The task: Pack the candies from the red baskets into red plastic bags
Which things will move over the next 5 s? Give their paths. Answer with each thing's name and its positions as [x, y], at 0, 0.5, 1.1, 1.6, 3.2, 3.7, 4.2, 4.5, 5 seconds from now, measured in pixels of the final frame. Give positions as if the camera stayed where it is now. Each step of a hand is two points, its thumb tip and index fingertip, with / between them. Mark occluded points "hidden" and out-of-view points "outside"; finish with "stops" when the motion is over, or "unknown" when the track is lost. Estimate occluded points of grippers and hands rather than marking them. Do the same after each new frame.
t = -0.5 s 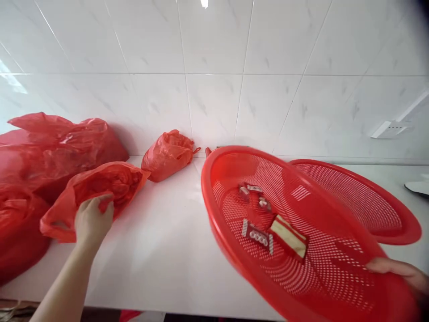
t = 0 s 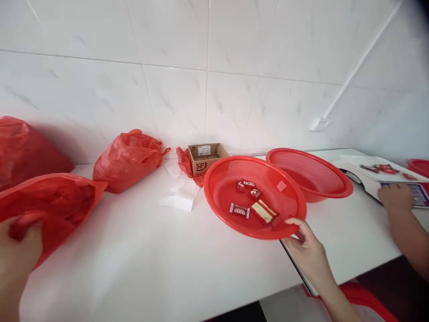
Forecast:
red plastic basket: [255, 197] [251, 184] stops
red plastic bag: hidden hidden [218, 247] [211, 270] [209, 274] [214, 266] [225, 268] [225, 261] [216, 248]
gold and red snack packet: [264, 211] [264, 211] [264, 211] [264, 211] [264, 211] [264, 211] [264, 211] [259, 198] [229, 214]
right hand: [279, 231]/[284, 221] [255, 243]/[254, 233] [264, 233]/[262, 232] [239, 270]/[243, 263] [224, 285]/[218, 262] [245, 274]/[250, 290] [282, 247]/[256, 233] [257, 209]/[254, 193] [226, 221]/[217, 204]

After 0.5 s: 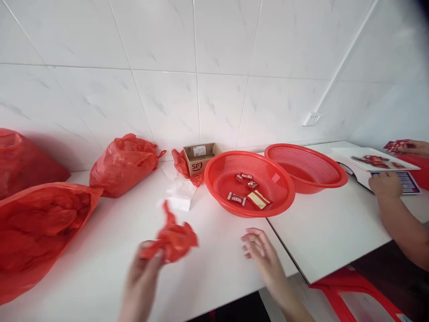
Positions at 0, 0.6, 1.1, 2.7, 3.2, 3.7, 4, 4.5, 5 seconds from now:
red plastic bag: hidden [215, 244] [209, 267] [208, 271] [212, 263] [224, 265] [223, 258] [214, 246] [213, 241]
gold and red snack packet: [259, 199] [259, 199] [259, 199] [259, 199] [259, 199] [259, 199] [253, 197] [223, 215] [221, 237]
right hand: [250, 239]/[250, 229] [257, 228]/[256, 227] [235, 265]/[239, 258] [224, 281]/[218, 260] [241, 268]/[247, 283] [272, 240]/[249, 228] [253, 207]/[250, 191] [220, 219]/[212, 203] [230, 197]/[228, 189]

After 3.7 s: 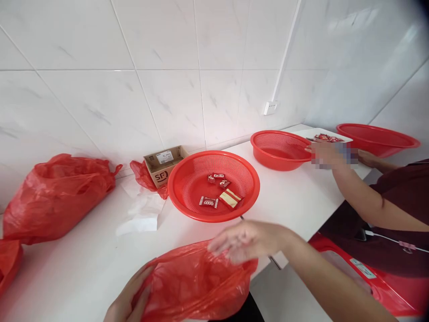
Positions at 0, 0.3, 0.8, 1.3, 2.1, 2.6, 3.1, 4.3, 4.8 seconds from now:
red plastic bag: [198, 282] [195, 276] [182, 267] [180, 262] [180, 259] [182, 260] [181, 259] [177, 259] [171, 260]
gold and red snack packet: [230, 199] [225, 197] [184, 232] [188, 254] stops
dark red candy packet: [208, 203] [208, 203] [208, 203] [203, 199] [154, 269] stops
small red wrapped candies: [222, 180] [222, 180] [222, 180] [222, 180] hidden hidden [183, 212] [164, 253] [164, 253]
small red wrapped candy: [211, 179] [211, 179] [211, 179] [211, 179] [211, 179] [211, 179] [211, 179] [201, 181] [165, 269]
left hand: [151, 282]/[158, 264] [155, 268]/[157, 240] [146, 256]/[155, 233] [141, 261]/[151, 234] [140, 258]/[149, 229] [141, 260]/[152, 231] [140, 258]/[149, 228] [139, 258]/[148, 228] [139, 265]/[132, 231]
right hand: [230, 253]/[209, 244] [224, 208]/[221, 191] [175, 242]/[169, 223] [199, 205]/[197, 196] [189, 186]/[183, 186] unknown

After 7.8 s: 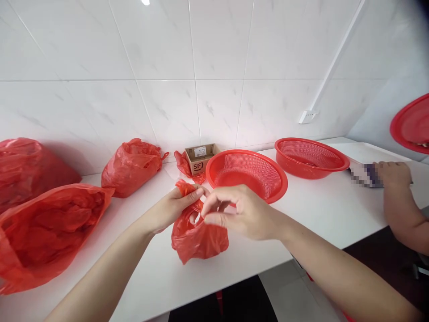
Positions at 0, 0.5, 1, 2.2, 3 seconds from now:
red plastic bag: [199, 233] [212, 231] [206, 224] [219, 237] [211, 247]
left hand: [205, 193]/[202, 210] [191, 213]/[206, 203] [175, 238]/[182, 241] [214, 220]/[215, 219] [212, 227]/[210, 224]
right hand: [204, 216]/[205, 215] [207, 198]/[195, 195] [238, 189]/[243, 198] [221, 221]/[220, 214] [218, 228]/[216, 221]

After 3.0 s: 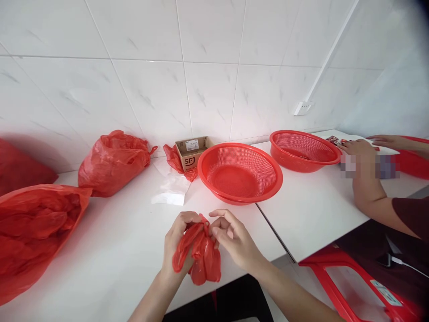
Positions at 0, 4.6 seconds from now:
left hand: [203, 230]/[201, 227] [83, 169]/[105, 170]
right hand: [210, 231]/[208, 223] [176, 270]/[176, 249]

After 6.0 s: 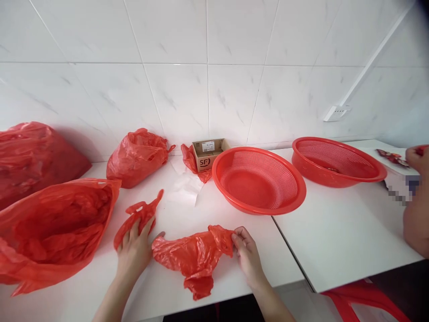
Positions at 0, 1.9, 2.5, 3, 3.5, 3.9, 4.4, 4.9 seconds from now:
red plastic basket: [337, 162] [335, 151] [264, 167] [268, 181] [271, 182] stops
red plastic bag: [194, 255] [203, 211] [202, 233] [200, 261] [212, 250] [198, 250] [212, 248] [216, 252]
crumpled red plastic bag: [136, 221] hidden hidden hidden [68, 228] stops
left hand: [159, 232]/[153, 219] [211, 196]/[214, 209] unknown
right hand: [233, 233]/[234, 243] [338, 167]/[349, 169] [333, 201]/[335, 193] [294, 214]/[294, 203] [221, 256]/[219, 236] [251, 224]/[251, 225] [252, 226]/[253, 217] [238, 227]/[237, 220]

